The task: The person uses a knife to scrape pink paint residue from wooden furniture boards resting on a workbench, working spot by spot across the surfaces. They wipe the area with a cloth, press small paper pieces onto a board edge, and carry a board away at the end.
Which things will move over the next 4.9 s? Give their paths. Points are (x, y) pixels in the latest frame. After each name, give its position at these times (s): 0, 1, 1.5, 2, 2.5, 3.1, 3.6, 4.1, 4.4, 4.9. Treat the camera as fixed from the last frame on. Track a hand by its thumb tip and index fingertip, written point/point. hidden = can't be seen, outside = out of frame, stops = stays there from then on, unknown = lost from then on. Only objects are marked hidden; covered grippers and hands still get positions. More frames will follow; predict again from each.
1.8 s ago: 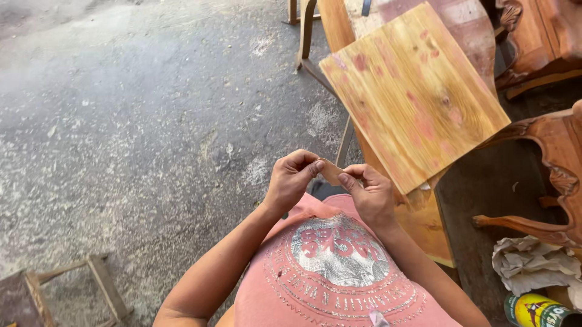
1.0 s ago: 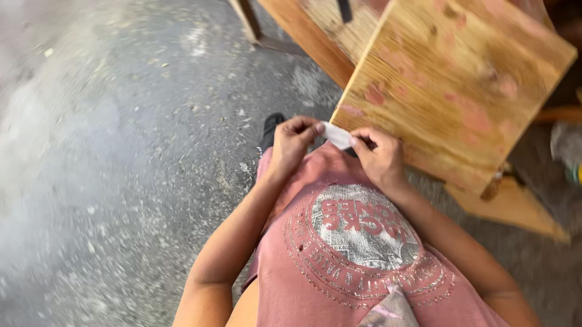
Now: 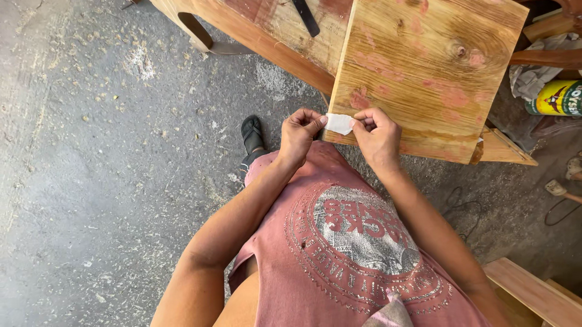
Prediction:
small white paper piece: (339, 124) (337, 123) (339, 123) (335, 124) (332, 122) (343, 129) (335, 120) (326, 117) (325, 115) (322, 113)
left hand: (324, 117)/(323, 119) (328, 123)/(324, 120) (327, 124)/(325, 118) (316, 121)/(323, 118) (321, 118)/(324, 122) (326, 128)/(320, 129) (315, 112)/(303, 114) (307, 104)/(292, 111) (309, 104)/(293, 111) (306, 108)/(264, 92)
right hand: (353, 120)/(357, 119) (332, 159)/(343, 125) (339, 154)/(347, 122) (330, 153)/(339, 122) (323, 154)/(332, 122) (340, 158)/(357, 128) (319, 143)/(325, 114) (400, 83)/(402, 95) (394, 78)/(398, 89) (393, 77)/(399, 89)

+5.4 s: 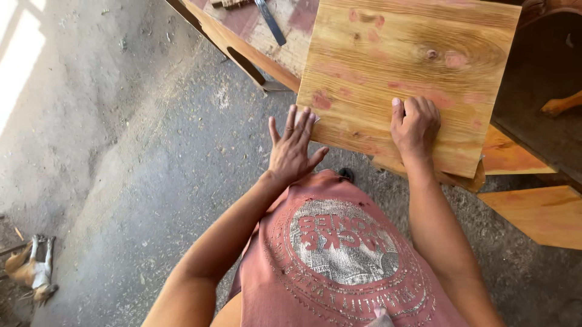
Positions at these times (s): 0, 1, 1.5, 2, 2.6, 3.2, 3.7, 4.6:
square wooden board with pink patches: (405, 77) (405, 78) (397, 76) (399, 81) (384, 84) stops
small white paper piece: (312, 117) (311, 119) (306, 120) (298, 133) stops
left hand: (325, 150)/(310, 115) (304, 113)/(296, 114) (303, 108)/(303, 112) (314, 99)/(315, 106) (326, 102)/(333, 106) (308, 84)/(303, 100) (255, 117)/(256, 129) (265, 80)/(231, 39)
right hand: (396, 100)/(405, 110) (395, 97)/(405, 107) (391, 95)/(401, 105) (394, 148)/(399, 153) (353, 233)/(358, 233) (353, 240)/(357, 239) (382, 231)/(384, 230) (294, 78)/(303, 62)

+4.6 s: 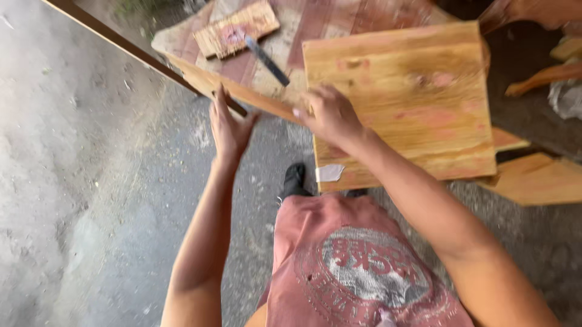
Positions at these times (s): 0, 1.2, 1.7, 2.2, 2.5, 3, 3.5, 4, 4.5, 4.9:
wood scrap with pink putty: (236, 30) (378, 131) (444, 146) (386, 96) (382, 98) (379, 98) stops
flat metal knife: (266, 61) (396, 162) (482, 189) (499, 148) (498, 140) (499, 146) (501, 145) (497, 146) (498, 153) (504, 134)
left hand: (260, 116)/(220, 84) (341, 173)/(334, 122) (392, 175)/(379, 136) (354, 135)/(335, 94) (353, 137)/(331, 96) (350, 138)/(329, 96) (351, 136)/(330, 95) (351, 136)/(329, 95) (353, 135)/(334, 94) (355, 134)/(335, 94)
right hand: (297, 112)/(303, 95) (409, 190)/(406, 172) (466, 194)/(456, 180) (489, 158)/(479, 148) (490, 145)/(475, 140) (483, 153)/(467, 147) (484, 151)/(470, 146) (483, 151)/(469, 146) (483, 153)/(469, 150) (486, 139)/(473, 134)

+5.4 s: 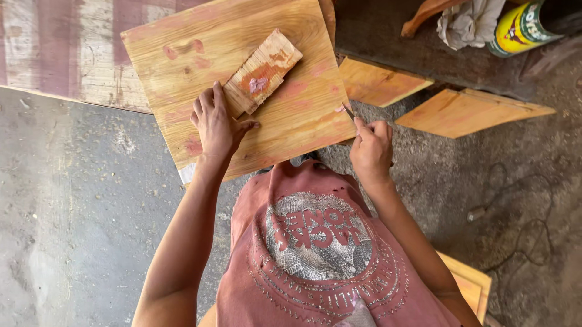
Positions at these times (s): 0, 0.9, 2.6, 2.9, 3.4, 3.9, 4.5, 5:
wood scrap with pink putty: (262, 74) (272, 71) outside outside stops
flat metal knife: (351, 114) (338, 130) hidden outside stops
large crumpled paper: (470, 23) (470, 23) (470, 23) (470, 23) (454, 12) (481, 44) (451, 74) (461, 68)
left hand: (258, 126)/(214, 82) (257, 130)/(222, 86) outside (410, 86)/(403, 88) (433, 93)/(432, 76) (502, 10)/outside (523, 6)/(518, 3) outside/(481, 5)
right hand: (359, 133)/(356, 118) (348, 146)/(349, 132) outside (507, 25)/(505, 33) outside (505, 8)/(509, 8) (529, 7)/outside (541, 7)/outside

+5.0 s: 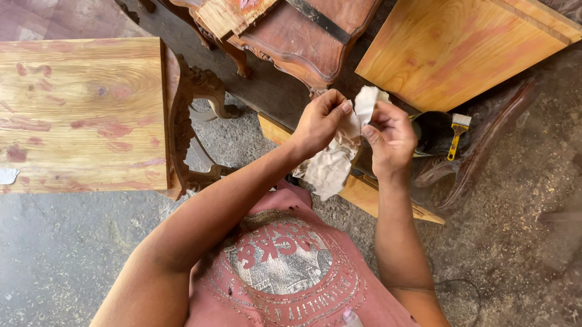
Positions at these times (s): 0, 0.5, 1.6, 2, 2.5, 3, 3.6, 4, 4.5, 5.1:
square wooden board with pink patches: (77, 116) (77, 116) (77, 116) (77, 116) (77, 116) (77, 116) (77, 116) (113, 118) (131, 130) (131, 134)
large crumpled paper: (332, 159) (335, 158) (355, 114) stops
small white and green paper piece: hidden hidden (259, 192) (260, 222) (272, 207) (274, 201) (240, 196) (263, 167) (261, 173) (239, 174)
small crumpled paper scrap: hidden (300, 170) (300, 170) (300, 170) (295, 171) (322, 142) (375, 87) (375, 87) hidden hidden
left hand: (348, 105)/(346, 110) (334, 131)/(322, 113) (260, 189)/(258, 186) (252, 223)/(257, 212) (267, 209)/(269, 201) (276, 203)/(275, 203) (236, 197)/(238, 192) (188, 175)/(194, 173) (205, 182)/(208, 189) (216, 195)/(219, 199)
right hand: (365, 130)/(375, 114) (342, 131)/(340, 128) (402, 84)/(424, 69) (300, 185)/(292, 180) (297, 164)/(298, 163) (418, 93)/(418, 92) (248, 196)/(245, 192) (265, 166)/(264, 164) (268, 175)/(270, 172) (244, 173)/(246, 171)

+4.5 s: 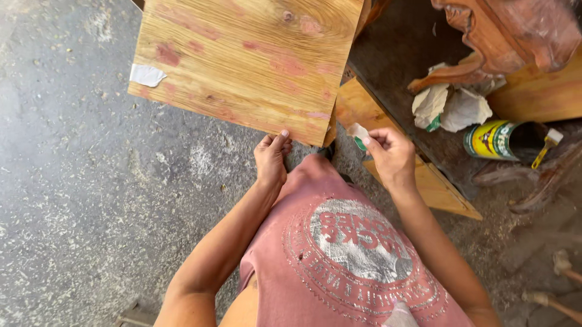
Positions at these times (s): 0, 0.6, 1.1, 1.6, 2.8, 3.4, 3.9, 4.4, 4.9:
small white and green paper piece: (358, 135) (334, 131) (329, 127) (328, 130) (325, 131) (327, 127) (330, 125) (337, 123) (342, 125)
left hand: (285, 131)/(283, 139) (298, 147)/(297, 151) (314, 145)/(315, 130) (319, 149)/(320, 132) (316, 153)/(321, 133) (316, 150)/(325, 130) (313, 149)/(323, 129) (325, 142)/(326, 128) (281, 126)/(280, 111)
right hand: (367, 139)/(367, 137) (343, 131)/(344, 129) (337, 128)/(346, 125) (330, 129)/(343, 124) (332, 132)/(337, 134) (332, 127)/(340, 136) (327, 126)/(358, 125) (347, 130)/(348, 128) (330, 123)/(358, 121)

